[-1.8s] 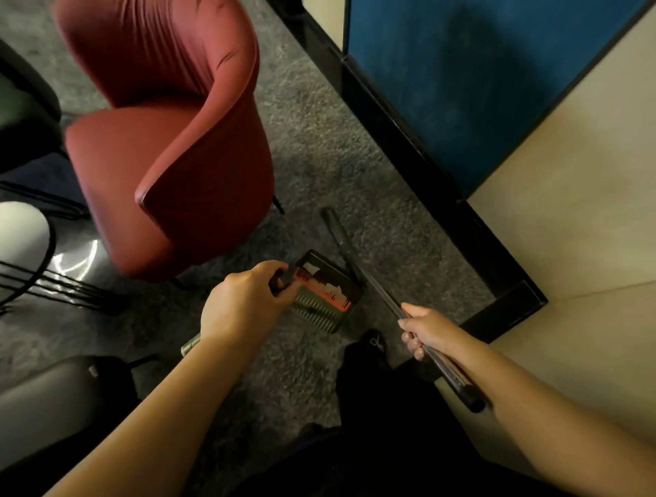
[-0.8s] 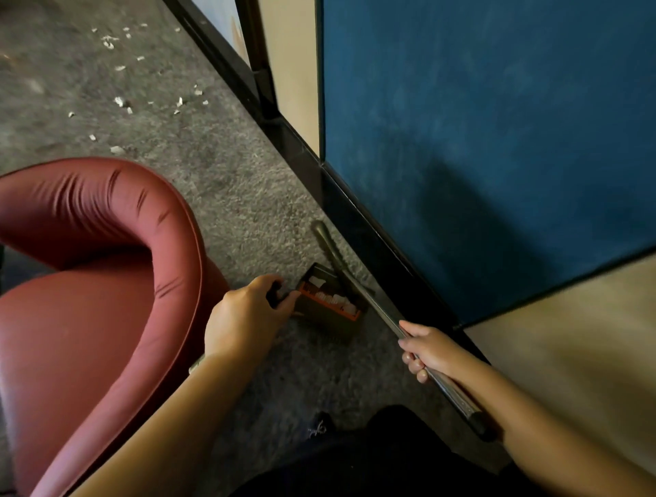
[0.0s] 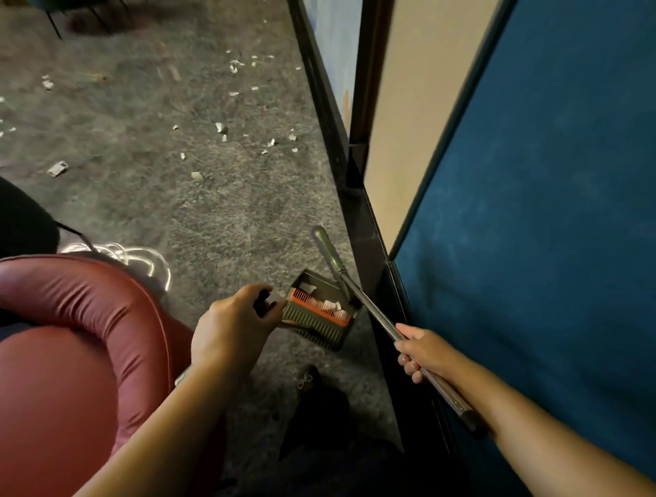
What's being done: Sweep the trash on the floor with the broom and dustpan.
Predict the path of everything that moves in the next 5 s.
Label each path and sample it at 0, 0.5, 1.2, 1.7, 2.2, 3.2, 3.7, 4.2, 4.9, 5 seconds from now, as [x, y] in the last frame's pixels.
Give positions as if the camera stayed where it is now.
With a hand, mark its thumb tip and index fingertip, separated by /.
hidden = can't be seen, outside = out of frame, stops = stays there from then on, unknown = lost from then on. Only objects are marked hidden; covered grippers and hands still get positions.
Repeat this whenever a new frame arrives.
broom with metal handle: [371, 305] [331, 193] [274, 103] [227, 81] [191, 78] [177, 99] [160, 76] [156, 58] [150, 74] [147, 72]
green dustpan with orange comb: [319, 310] [277, 166] [227, 76] [172, 63] [144, 69] [130, 66] [118, 56] [115, 42] [103, 34] [100, 34]
left hand: [287, 299]/[270, 284] [252, 145]/[240, 143] [197, 66]/[188, 68] [148, 51]/[139, 54] [125, 64]/[115, 70] [119, 58]/[113, 64] [106, 51]/[100, 55] [100, 34]/[95, 40] [92, 26]/[86, 32] [89, 25]/[84, 31]
right hand: [396, 346]/[397, 323] [349, 211]/[351, 202] [291, 111]/[292, 109] [240, 83]/[244, 86] [208, 75]/[211, 78] [191, 91]/[194, 98] [172, 70]/[177, 76] [168, 58]/[171, 64] [161, 69]/[164, 76] [158, 64]/[163, 72]

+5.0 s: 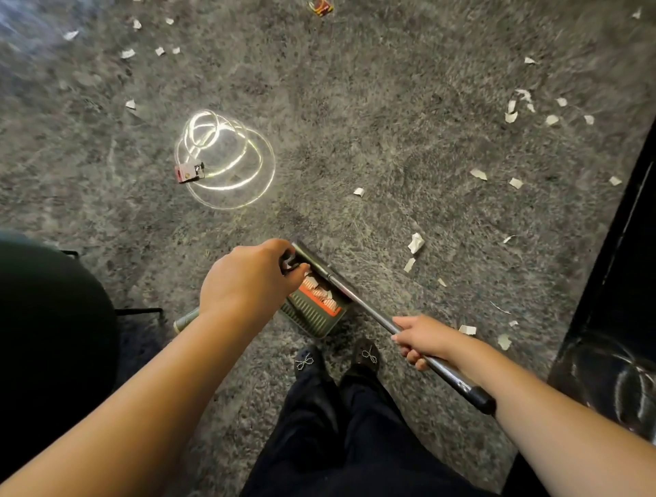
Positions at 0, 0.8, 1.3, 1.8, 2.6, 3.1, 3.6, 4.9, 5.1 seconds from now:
broom with metal handle: [363, 305] [399, 226] [384, 243] [379, 257] [358, 271] [362, 262] [413, 174] [414, 177] [441, 197]
green dustpan with orange comb: [316, 299] [321, 224] [316, 227] [306, 241] [298, 249] [294, 257] [358, 161] [372, 113] [394, 134]
left hand: [306, 260]/[288, 249] [297, 202]/[282, 189] [286, 227]/[278, 211] [277, 243]/[268, 228] [279, 252]/[269, 237] [271, 246]/[259, 232] [339, 139]/[326, 130] [358, 101]/[354, 90] [384, 117]/[381, 108]
right hand: [394, 339]/[393, 316] [422, 260]/[426, 243] [407, 272]/[406, 276] [397, 291]/[400, 270] [382, 299]/[381, 285] [384, 294]/[384, 275] [435, 205]/[435, 193] [435, 211]/[436, 200] [455, 235]/[461, 225]

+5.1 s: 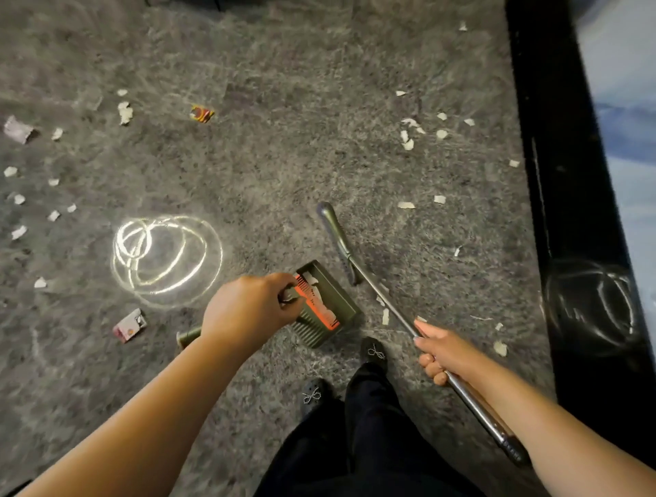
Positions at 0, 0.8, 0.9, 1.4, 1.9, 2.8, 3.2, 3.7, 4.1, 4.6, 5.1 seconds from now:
broom with metal handle: [387, 303] [441, 334] [423, 339] [434, 347] [502, 362] [487, 375] [543, 431] outside outside outside [638, 476]
green dustpan with orange comb: [320, 304] [409, 311] [409, 312] [410, 320] [476, 331] [491, 341] [505, 394] [577, 438] outside outside outside
crumpled white paper scrap: [381, 295] [381, 295] [365, 305] hidden hidden hidden hidden hidden hidden hidden hidden
left hand: [303, 297]/[297, 281] [392, 301]/[384, 288] [395, 298]/[385, 284] [400, 302]/[394, 285] [465, 312]/[462, 297] [477, 324]/[472, 310] [498, 361]/[494, 344] [587, 412]/[572, 388] outside/[655, 410] outside outside
right hand: [418, 344]/[417, 321] [456, 371]/[452, 356] [445, 383]/[441, 364] [459, 400]/[456, 376] [514, 409]/[514, 390] [507, 430]/[502, 407] outside/[555, 470] outside outside outside/[655, 492] outside

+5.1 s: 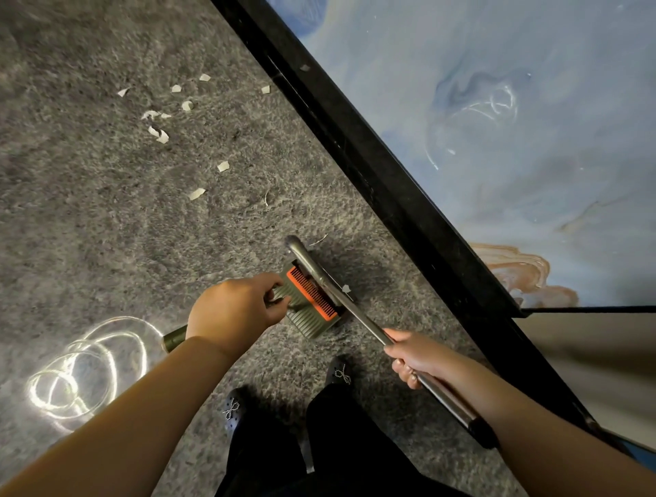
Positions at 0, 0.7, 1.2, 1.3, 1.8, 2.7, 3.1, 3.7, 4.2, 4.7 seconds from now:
broom with metal handle: [359, 316] [373, 289] [330, 308] [330, 305] [333, 272] [304, 216] [280, 222] [284, 181] [244, 174] [209, 175]
green dustpan with orange comb: [311, 299] [287, 304] [271, 316] [266, 317] [215, 300] [217, 202] [218, 205] [198, 208] [122, 196] [89, 185]
left hand: [284, 298]/[281, 284] [254, 314]/[249, 298] [252, 311]/[244, 300] [239, 316]/[233, 303] [184, 300]/[178, 287] [198, 187]/[184, 190] [203, 187]/[190, 192] [144, 214]/[133, 212] [72, 195]/[64, 196] [55, 175]/[54, 177]
right hand: [385, 349]/[382, 326] [383, 315]/[380, 304] [352, 336]/[348, 319] [353, 335]/[348, 317] [345, 299]/[342, 286] [318, 234]/[314, 230] [308, 231]/[306, 224] [304, 192]/[307, 184] [263, 184]/[267, 176] [222, 186]/[227, 181]

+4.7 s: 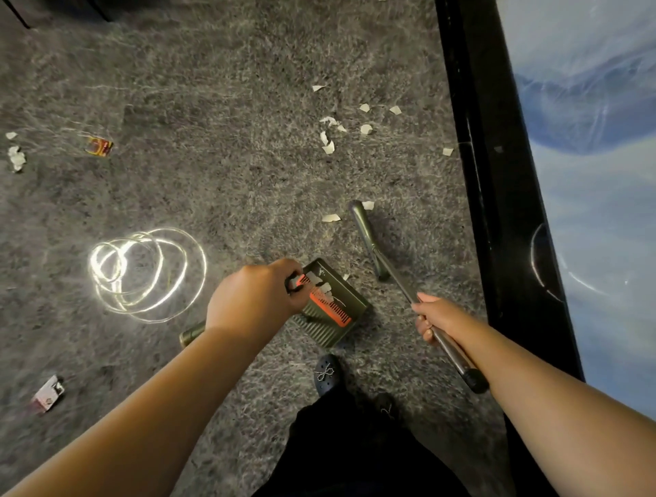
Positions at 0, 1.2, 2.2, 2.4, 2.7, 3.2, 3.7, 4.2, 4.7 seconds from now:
broom with metal handle: [400, 282] [340, 299] [410, 215] [423, 183] [435, 146] [412, 137] [366, 135] [373, 94] [392, 34]
green dustpan with orange comb: [329, 304] [288, 309] [302, 222] [318, 188] [356, 128] [351, 90] [328, 88] [313, 68] [305, 12]
left hand: [306, 281]/[298, 272] [269, 291]/[260, 283] [274, 197]/[261, 188] [285, 159]/[271, 154] [329, 105]/[316, 104] [327, 68]/[320, 66] [304, 86]/[298, 85] [287, 52]/[276, 51] outside
right hand: [412, 310]/[411, 295] [366, 325]/[365, 310] [432, 236]/[432, 224] [442, 201]/[443, 194] [453, 161]/[452, 159] [421, 151]/[414, 152] [386, 144]/[384, 145] [387, 104]/[389, 106] [407, 43]/[404, 48]

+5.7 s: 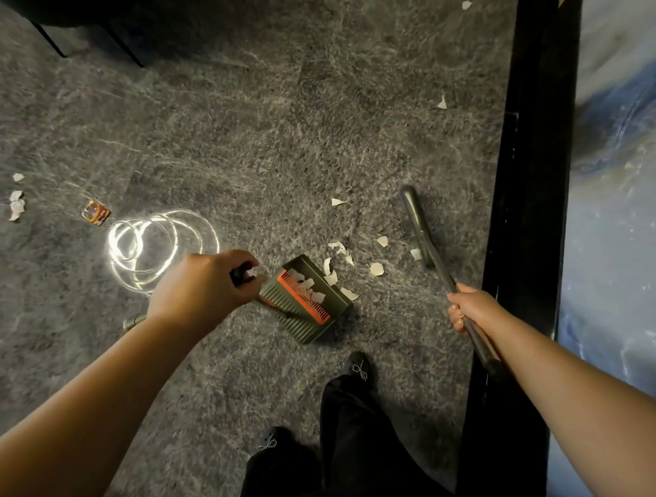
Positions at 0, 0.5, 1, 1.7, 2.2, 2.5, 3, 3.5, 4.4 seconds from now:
broom with metal handle: [443, 273] [390, 279] [346, 322] [381, 295] [333, 315] [351, 314] [339, 318] [345, 312] [322, 310]
green dustpan with orange comb: [306, 299] [301, 293] [276, 310] [260, 304] [258, 302] [254, 304] [250, 306] [240, 308] [241, 301]
left hand: [263, 276]/[254, 263] [267, 272]/[256, 262] [251, 284]/[243, 273] [224, 292]/[223, 279] [229, 286]/[226, 273] [227, 289]/[224, 278] [224, 297]/[224, 285] [208, 290]/[209, 277] [220, 279]/[216, 266]
right hand: [448, 298]/[448, 285] [398, 307]/[394, 292] [367, 356]/[369, 335] [394, 332]/[398, 315] [344, 350]/[350, 329] [366, 351]/[372, 328] [345, 350]/[351, 331] [357, 348]/[364, 328] [335, 342]/[334, 322]

